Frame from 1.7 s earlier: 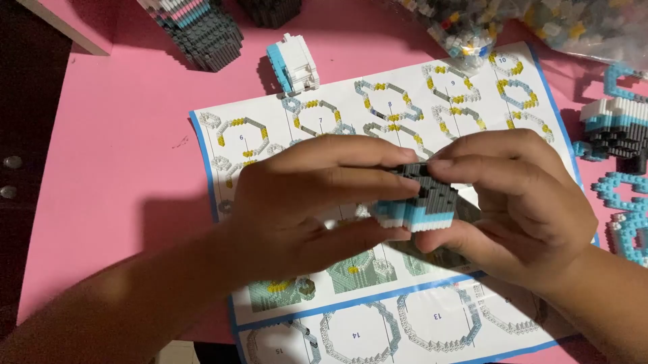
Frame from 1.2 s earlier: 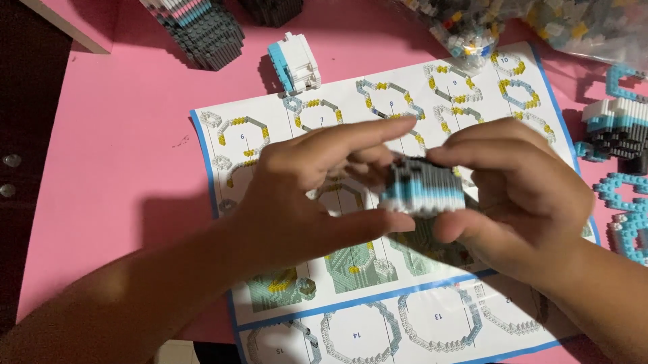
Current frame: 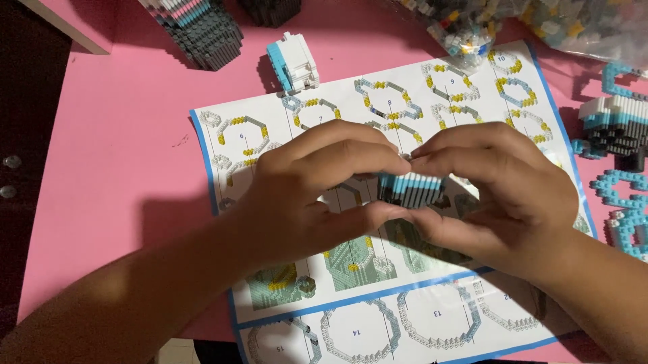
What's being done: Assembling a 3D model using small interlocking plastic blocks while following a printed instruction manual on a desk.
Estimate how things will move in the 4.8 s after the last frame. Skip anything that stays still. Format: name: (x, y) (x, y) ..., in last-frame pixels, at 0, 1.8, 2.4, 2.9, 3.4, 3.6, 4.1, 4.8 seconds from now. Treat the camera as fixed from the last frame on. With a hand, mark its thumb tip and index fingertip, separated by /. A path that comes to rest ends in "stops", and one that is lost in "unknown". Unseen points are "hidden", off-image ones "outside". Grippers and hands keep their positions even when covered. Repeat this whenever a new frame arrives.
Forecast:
black, blue and white block assembly: (410, 188) (384, 189) (388, 186) stops
white and blue U-shaped block assembly: (291, 64) (268, 53) (313, 59) (378, 172) (380, 189) (385, 192) (379, 191) (387, 198)
white block ring: (309, 60) hidden (313, 43) (385, 178) (408, 187) (416, 189) (411, 193) (421, 198)
left hand: (395, 214)/(407, 170) (253, 34)/(237, 11) (306, 79)/(305, 32) (361, 220)/(383, 142) (390, 216)/(399, 138) (392, 232)/(412, 150) (399, 214)/(407, 164) (405, 223)/(411, 174)
right hand: (402, 215)/(423, 164) (395, 210)/(400, 198) (404, 186)/(406, 166) (421, 210)/(426, 138) (414, 209)/(409, 157) (412, 223)/(413, 160) (404, 220)/(401, 164) (413, 224)/(408, 168)

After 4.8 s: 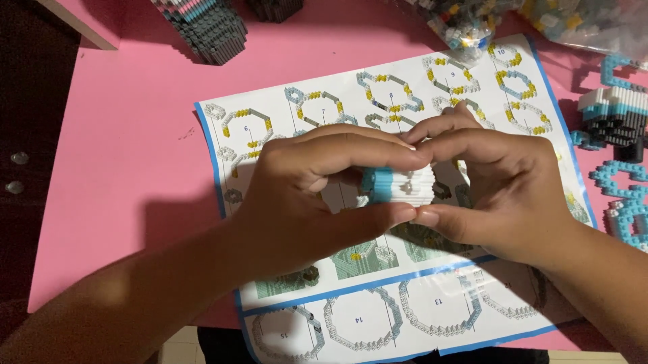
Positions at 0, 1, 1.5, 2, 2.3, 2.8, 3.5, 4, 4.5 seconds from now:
black, blue and white block assembly: (393, 178) (393, 178) (393, 178) (393, 178) (384, 169) (391, 163) (395, 161) (404, 164) (414, 191)
white and blue U-shaped block assembly: (392, 186) (323, 81) (316, 64) (314, 55) stops
white block ring: (425, 185) (466, 124) (435, 148) (441, 137) (417, 151) (391, 156) (391, 140) (401, 140) (416, 166)
left hand: (410, 209)/(416, 161) (339, 101)/(341, 50) (288, 84)/(330, 16) (378, 237)/(409, 95) (380, 196)/(399, 81) (375, 188)/(404, 106) (376, 165)/(399, 117) (375, 216)/(397, 91) (394, 218)/(409, 168)
right hand: (417, 214)/(412, 159) (466, 144)/(471, 96) (426, 176)/(458, 122) (434, 162)/(479, 120) (418, 181)/(436, 128) (396, 180)/(399, 138) (397, 183)/(407, 135) (406, 192)/(425, 129) (420, 203)/(425, 150)

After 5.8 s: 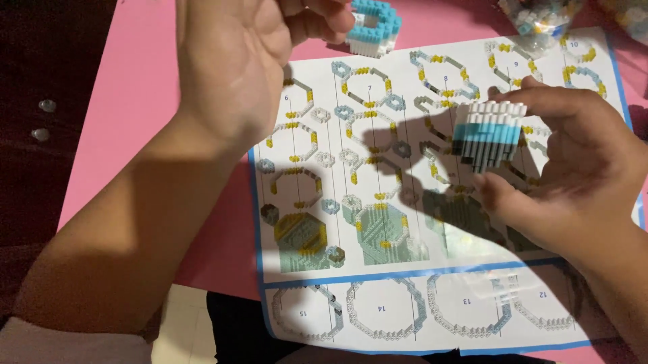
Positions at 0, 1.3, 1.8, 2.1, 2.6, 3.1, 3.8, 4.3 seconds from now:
black, blue and white block assembly: (487, 142) (460, 182) (469, 182) (473, 180) (466, 182) (466, 187) (463, 188) (465, 165)
white block ring: (490, 110) (470, 164) (475, 164) (478, 160) (474, 164) (470, 168) (466, 172) (469, 142)
left hand: outside (457, 218)/(466, 149) (466, 209)/(470, 144) (466, 213)/(468, 145) (462, 217)/(475, 144) (452, 218)/(469, 155) (455, 223)/(468, 156) (448, 196)/(466, 119)
right hand: (483, 169)/(524, 102) (447, 203)/(479, 148) (464, 209)/(490, 152) (464, 200)/(495, 147) (452, 208)/(490, 153) (450, 220)/(493, 163) (455, 218)/(488, 158) (455, 195)/(501, 137)

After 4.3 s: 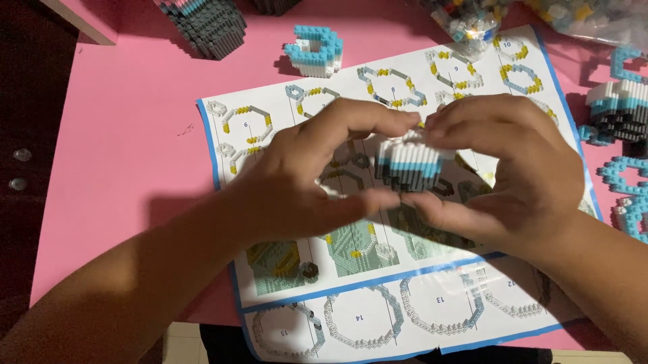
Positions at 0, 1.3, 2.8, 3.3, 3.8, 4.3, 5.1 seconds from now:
black, blue and white block assembly: (408, 169) (410, 179) (414, 194) (411, 197) (418, 178) (413, 159) (412, 163)
white block ring: (408, 148) (412, 158) (417, 177) (414, 180) (424, 158) (413, 158) (412, 165)
left hand: (391, 201)/(401, 127) (395, 217)/(402, 142) (389, 209)/(400, 158) (391, 212)/(399, 164) (384, 200)/(402, 131) (376, 191)/(404, 126) (379, 202)/(401, 137)
right hand: (407, 198)/(438, 139) (410, 205)/(437, 149) (432, 223)/(450, 165) (441, 192)/(441, 171) (422, 205)/(445, 149) (413, 206)/(459, 110) (415, 189)/(442, 139)

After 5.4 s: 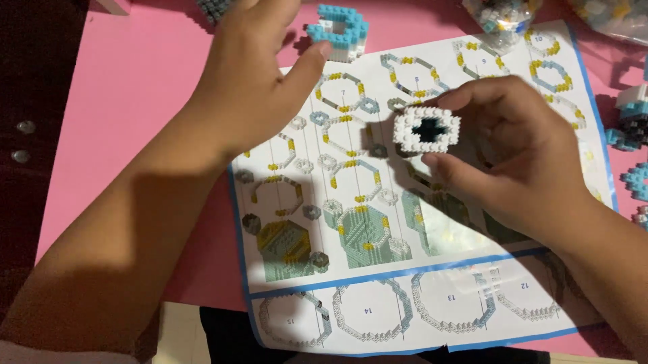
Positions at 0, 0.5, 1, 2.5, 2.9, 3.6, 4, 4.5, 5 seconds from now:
black, blue and white block assembly: (426, 131) (414, 134) (421, 133) (416, 144) (417, 144) (430, 132) (416, 136) (414, 138) (450, 110)
white and blue U-shaped block assembly: (339, 32) (339, 32) (339, 32) (335, 32) (325, 35) (327, 39) (327, 31) stops
white block ring: (426, 129) (414, 131) (425, 122) (417, 141) (417, 141) (432, 130) (418, 131) (414, 133) (453, 107)
left hand: (321, 44)/(295, 39) (323, 68)/outside (323, 70)/outside (317, 29)/(300, 54) (311, 33)/(281, 48) (312, 52)/(309, 34) (317, 59)/(310, 13) (315, 65)/(314, 6) (268, 25)/(286, 22)
right hand: (428, 157)/(447, 108) (423, 164)/(436, 108) (431, 162)/(434, 109) (423, 178)/(431, 98) (420, 170)/(425, 110) (435, 155)/(445, 100) (429, 164)/(425, 107) (423, 166)/(422, 112) (446, 137)/(472, 80)

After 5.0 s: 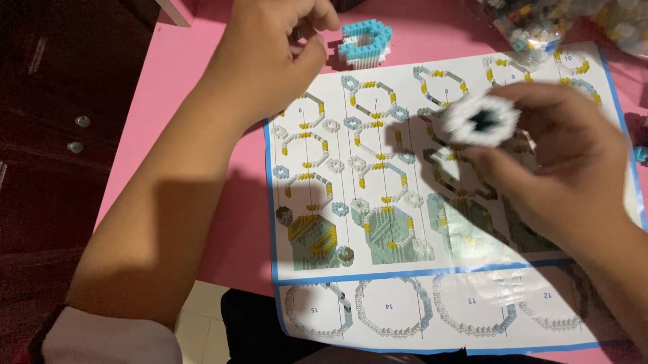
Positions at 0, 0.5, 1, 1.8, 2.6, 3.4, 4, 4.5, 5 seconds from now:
black, blue and white block assembly: (478, 121) (546, 70) (556, 63) (552, 68) (508, 94) (506, 94) (504, 96) (526, 78) (531, 79)
white block ring: (481, 119) (560, 67) (577, 58) (571, 62) (515, 91) (512, 93) (509, 94) (545, 73) (561, 68)
left hand: (314, 39)/(331, 36) (302, 53)/(338, 65) (307, 61)/(339, 70) (325, 82)/(385, 36) (340, 81)/(346, 51) (341, 83)/(325, 66) (342, 85)/(336, 63) (343, 86)/(342, 60) (342, 87)/(342, 60)
right hand: (472, 148)/(501, 95) (539, 92)/(574, 57) (561, 90)/(580, 57) (559, 90)/(577, 61) (502, 113)/(533, 75) (495, 119)/(529, 75) (492, 120)/(528, 76) (536, 97)/(558, 69) (555, 91)/(556, 67)

